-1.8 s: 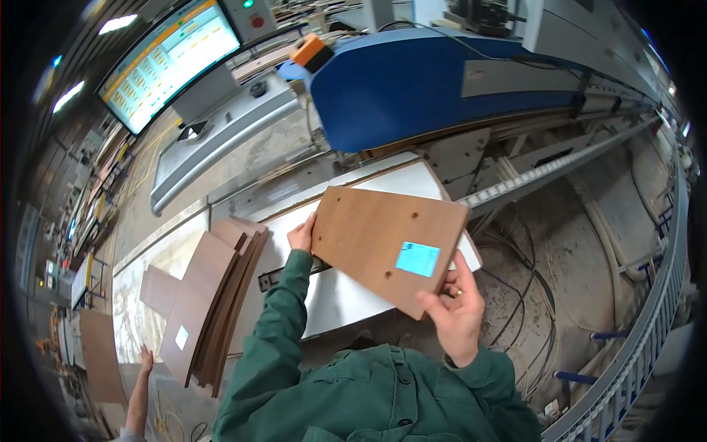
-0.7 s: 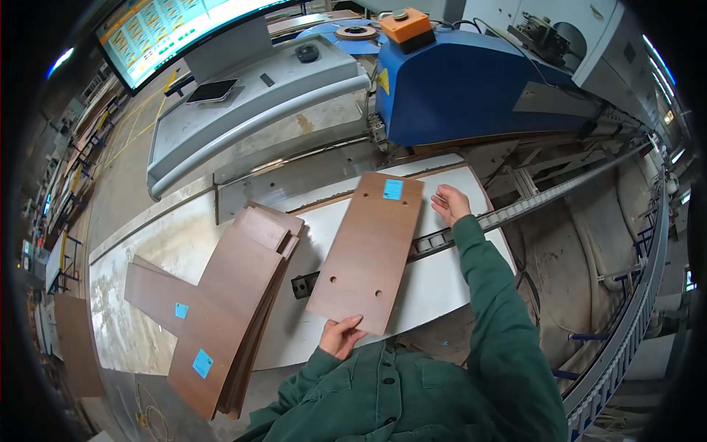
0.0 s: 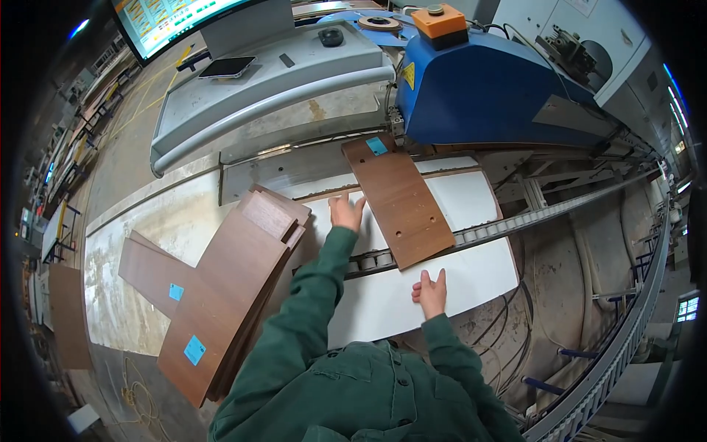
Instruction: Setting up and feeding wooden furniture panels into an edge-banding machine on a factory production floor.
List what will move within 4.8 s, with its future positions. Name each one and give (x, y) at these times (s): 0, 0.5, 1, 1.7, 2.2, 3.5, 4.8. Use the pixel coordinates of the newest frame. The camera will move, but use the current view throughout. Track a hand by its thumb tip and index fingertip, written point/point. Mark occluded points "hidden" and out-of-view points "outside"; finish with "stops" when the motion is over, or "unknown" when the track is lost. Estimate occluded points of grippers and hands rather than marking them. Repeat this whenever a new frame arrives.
brown drilled panel with blue corner label: (400, 200) (400, 192) (403, 186) (444, 179) (482, 174) (530, 174) hidden
plain brown panel with blue label: (221, 296) (221, 296) (221, 296) (221, 296) (221, 296) (221, 296) (187, 312)
stack of brown wooden panels: (249, 303) (249, 303) (249, 303) (249, 303) (249, 303) (249, 303) (217, 310)
left hand: (366, 202)/(352, 198) (375, 178)/(366, 175) (378, 179)/(367, 175) (407, 172)/(397, 172) (441, 166)/(431, 160) (408, 285)/(396, 266) (209, 366)/(214, 353)
right hand: (425, 273)/(438, 269) (413, 252)/(441, 252) (408, 251)/(441, 253) (441, 244)/(469, 248) (478, 233)/(498, 237) (519, 194)/(525, 191) (278, 206)/(260, 206)

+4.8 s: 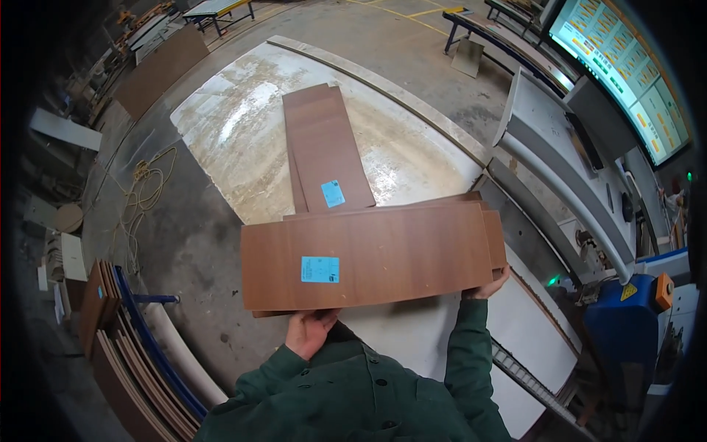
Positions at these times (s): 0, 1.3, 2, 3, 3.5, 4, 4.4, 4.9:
plain brown panel with blue label: (370, 260) (277, 135) (295, 201) (519, 405) (524, 416) (526, 392) (525, 381) (521, 375)
stack of brown wooden panels: (376, 271) (321, 163) stops
left hand: (312, 306)/(325, 295) (192, 153)/(192, 151) (194, 199)/(198, 191) (438, 398)/(462, 355) (531, 395)/(532, 391) (524, 354)/(525, 356) (523, 342)/(524, 343) (518, 335)/(517, 337)
right hand: (509, 265)/(495, 245) (377, 141)/(386, 145) (415, 232)/(419, 223) (507, 416)/(509, 402) outside/(510, 438) outside outside/(456, 436) (453, 439)/(454, 431)

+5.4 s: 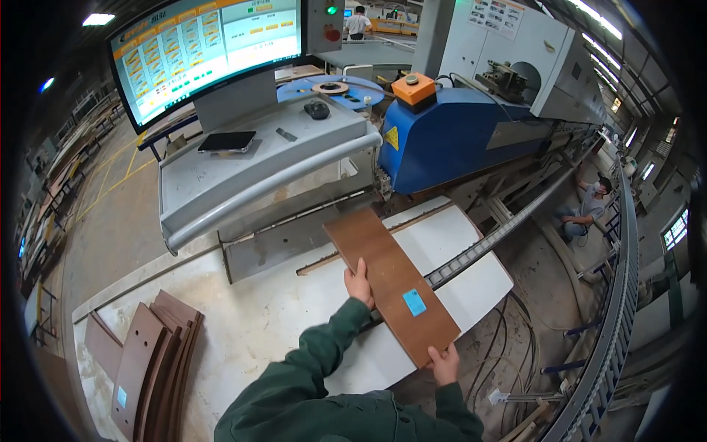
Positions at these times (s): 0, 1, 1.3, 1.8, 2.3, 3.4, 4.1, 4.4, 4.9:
plain brown panel with blue label: (392, 285) (403, 264) (403, 273) (413, 273) (413, 269) (396, 255) (404, 253) (414, 249) (432, 243)
left hand: (361, 261)/(361, 263) (348, 211)/(340, 202) (338, 231)/(331, 228) (355, 290)/(327, 273) (350, 268)/(334, 254) (369, 241)/(363, 240) (373, 234)/(364, 231) (383, 230)/(374, 232) (402, 218)/(394, 219)
right hand: (432, 350)/(442, 336) (435, 320)/(452, 311) (453, 320)/(463, 310) (472, 310)/(473, 302) (469, 309)/(473, 303) (421, 310)/(447, 304) (430, 305)/(448, 297) (439, 299)/(459, 293) (458, 284)/(475, 277)

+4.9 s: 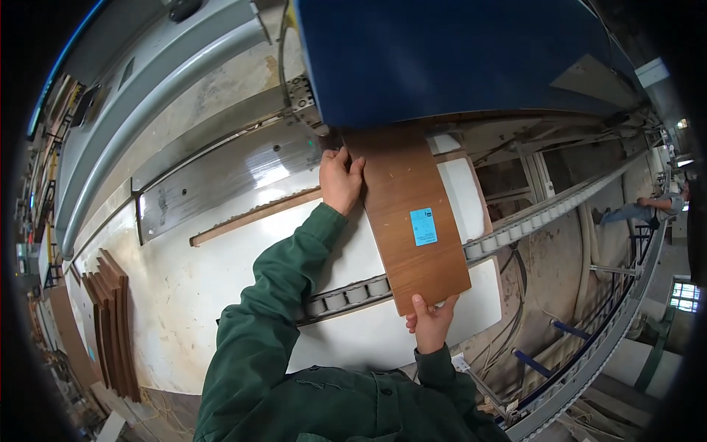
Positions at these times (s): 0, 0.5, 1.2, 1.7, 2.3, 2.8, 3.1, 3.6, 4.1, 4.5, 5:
plain brown panel with blue label: (412, 204) (482, 189) (520, 179) (531, 159) (595, 182) stops
narrow brown drilled panel with blue label: (91, 331) (91, 331) (91, 331) (91, 331) (95, 328) (94, 344) (104, 376) (161, 427) (296, 340) (318, 238) (327, 231)
left hand: (364, 158)/(352, 157) (422, 145)/(409, 140) (482, 137)/(474, 136) (361, 277)/(357, 248) (108, 333)/(84, 315) (113, 355)/(88, 333) (135, 400)/(93, 387) outside/(158, 406) (254, 294)/(266, 277) (282, 191)/(267, 176) (296, 197)/(291, 188)
right hand: (418, 298)/(456, 285) (475, 272)/(496, 262) (524, 241)/(535, 234) (539, 205)/(538, 209) (349, 251)/(353, 239) (216, 317)/(215, 306) (208, 384)/(203, 381) outside/(264, 436) (349, 363)/(354, 345) (383, 337)/(404, 326) (365, 323)/(396, 314)

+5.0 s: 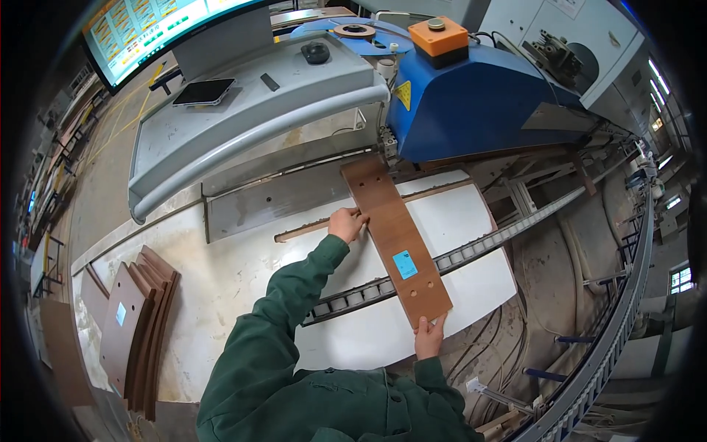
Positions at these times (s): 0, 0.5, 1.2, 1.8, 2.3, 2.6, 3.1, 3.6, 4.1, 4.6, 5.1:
narrow brown drilled panel with blue label: (395, 241) (393, 225) (392, 221) (398, 222) (395, 218) (394, 218) (393, 219) (404, 211) (437, 202) (461, 189) (501, 179)
left hand: (367, 218)/(360, 212) (374, 202)/(366, 197) (375, 203)/(366, 195) (371, 203)/(364, 198) (373, 201)/(364, 197) (376, 202)/(366, 198) (376, 203)/(367, 199) (379, 200)/(369, 198) (392, 192)/(384, 190) (411, 186)/(403, 183) (443, 174)/(434, 166)
right hand: (423, 318)/(445, 311) (419, 305)/(447, 301) (419, 304)/(443, 300) (414, 304)/(449, 302) (416, 304)/(449, 303) (419, 303)/(448, 301) (419, 303)/(448, 301) (423, 301)/(453, 299) (439, 293)/(463, 290) (459, 284)/(479, 280) (491, 264)/(504, 260)

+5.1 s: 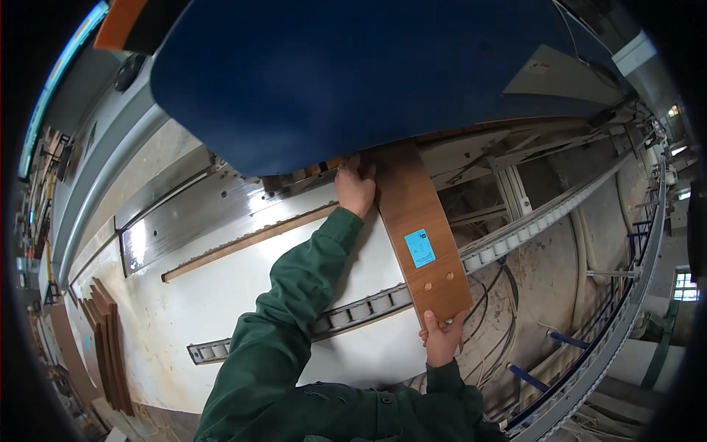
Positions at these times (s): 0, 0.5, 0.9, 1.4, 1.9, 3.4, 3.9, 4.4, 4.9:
narrow brown drilled panel with blue label: (415, 224) (467, 208) (498, 198) (519, 177) (604, 193) (604, 193) (604, 193) (604, 193) hidden
wide brown four-hole panel with blue label: (89, 347) (89, 347) (89, 347) (89, 347) (91, 352) (205, 342) (275, 282) (271, 278) (269, 251)
left hand: (372, 169)/(361, 156) (417, 153)/(407, 148) (442, 141)/(436, 137) (307, 250)/(300, 227) (97, 335)/(85, 332) (152, 308)/(163, 297) (220, 242)/(218, 232) (239, 248)/(237, 236) (244, 224)/(238, 206)
right hand: (431, 313)/(459, 300) (472, 289)/(494, 278) (499, 264)/(519, 255) (533, 225)/(534, 228) (461, 286)/(466, 274) (304, 387)/(306, 377) (351, 375)/(365, 361) (306, 358)/(346, 349) (306, 335)/(337, 324)

